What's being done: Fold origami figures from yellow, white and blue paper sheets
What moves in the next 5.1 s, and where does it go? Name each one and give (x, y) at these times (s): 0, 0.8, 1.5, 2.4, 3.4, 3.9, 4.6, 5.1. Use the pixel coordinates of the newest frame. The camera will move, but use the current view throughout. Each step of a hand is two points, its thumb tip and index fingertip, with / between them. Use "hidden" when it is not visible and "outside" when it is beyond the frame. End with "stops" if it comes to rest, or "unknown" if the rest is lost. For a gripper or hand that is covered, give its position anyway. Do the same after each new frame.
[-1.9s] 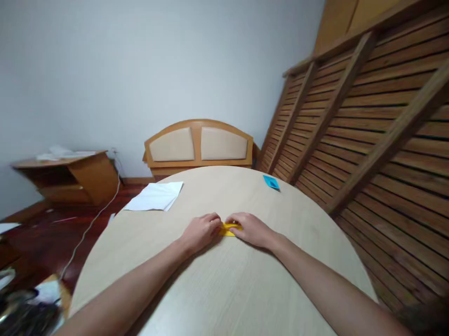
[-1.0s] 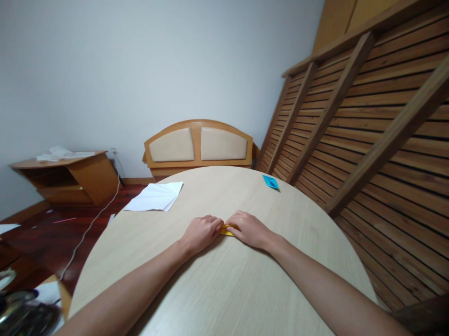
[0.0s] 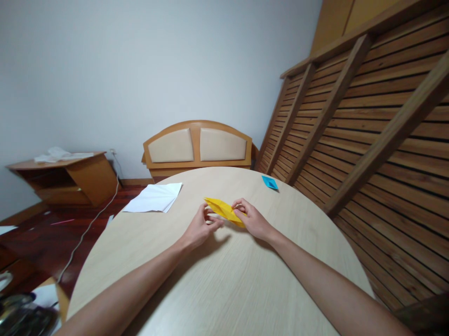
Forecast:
folded yellow origami paper: (224, 211) (224, 216) (218, 207) (224, 226) (231, 245) (228, 233) (226, 223) (226, 221)
left hand: (225, 220)/(218, 206) (227, 217)/(224, 216) (224, 213)/(222, 213) (227, 218)/(223, 219) (236, 242)/(227, 240) (233, 228)/(227, 230) (226, 215)/(217, 211) (222, 220)/(226, 217)
right hand: (233, 210)/(231, 208) (225, 214)/(227, 216) (225, 217)/(220, 216) (223, 222)/(223, 219) (238, 198)/(235, 201) (232, 203)/(230, 211) (227, 215)/(233, 210) (229, 216)/(227, 215)

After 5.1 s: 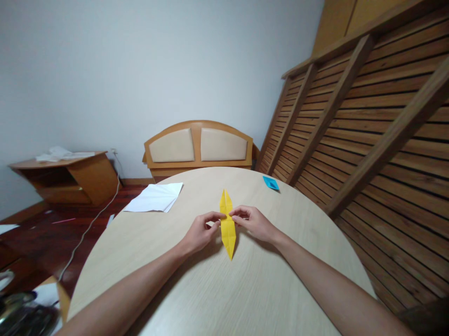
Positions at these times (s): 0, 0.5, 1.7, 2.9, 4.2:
left hand: (224, 222)/(227, 219) (223, 226)/(229, 219) (222, 224)/(226, 221) (225, 222)/(218, 220) (222, 220)/(224, 214)

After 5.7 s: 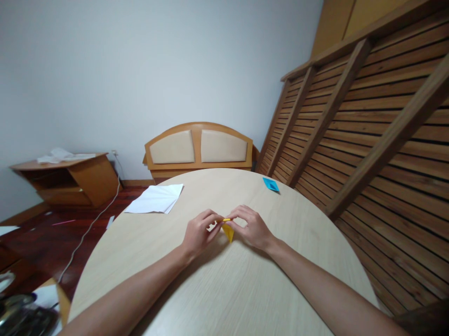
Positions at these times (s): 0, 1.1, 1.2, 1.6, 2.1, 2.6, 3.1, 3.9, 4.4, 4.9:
folded yellow origami paper: (227, 227) (226, 228) (227, 225) (225, 214) (225, 212) (225, 221) (229, 231) (222, 214) (221, 211) (221, 210)
left hand: (221, 223)/(226, 222) (221, 226)/(223, 228) (220, 224)/(222, 227) (217, 215)/(217, 217) (223, 220)/(221, 223) (226, 222)/(224, 227) (228, 230)/(227, 236) (223, 216)/(222, 221) (226, 221)/(224, 217) (225, 220)/(224, 216)
right hand: (227, 222)/(226, 222) (228, 226)/(225, 226) (229, 223)/(226, 222) (236, 208)/(238, 197) (226, 216)/(225, 214) (226, 220)/(223, 219) (229, 216)/(229, 218) (228, 220)/(226, 222) (227, 222)/(224, 217) (226, 225)/(223, 216)

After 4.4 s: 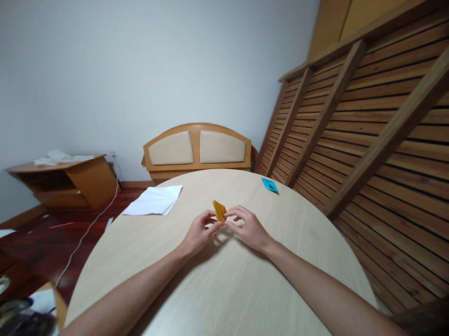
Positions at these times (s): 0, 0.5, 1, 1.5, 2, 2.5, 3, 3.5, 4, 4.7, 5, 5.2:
folded yellow origami paper: (220, 212) (220, 211) (222, 210) (223, 212) (223, 216) (223, 219) stops

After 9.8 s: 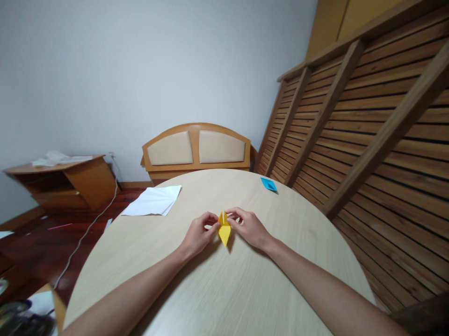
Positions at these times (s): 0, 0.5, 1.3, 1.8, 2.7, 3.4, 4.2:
right hand: (228, 219)/(222, 213) (230, 218)/(222, 214) (231, 220)/(229, 221) (229, 218)/(228, 218) (227, 221)/(225, 223) stops

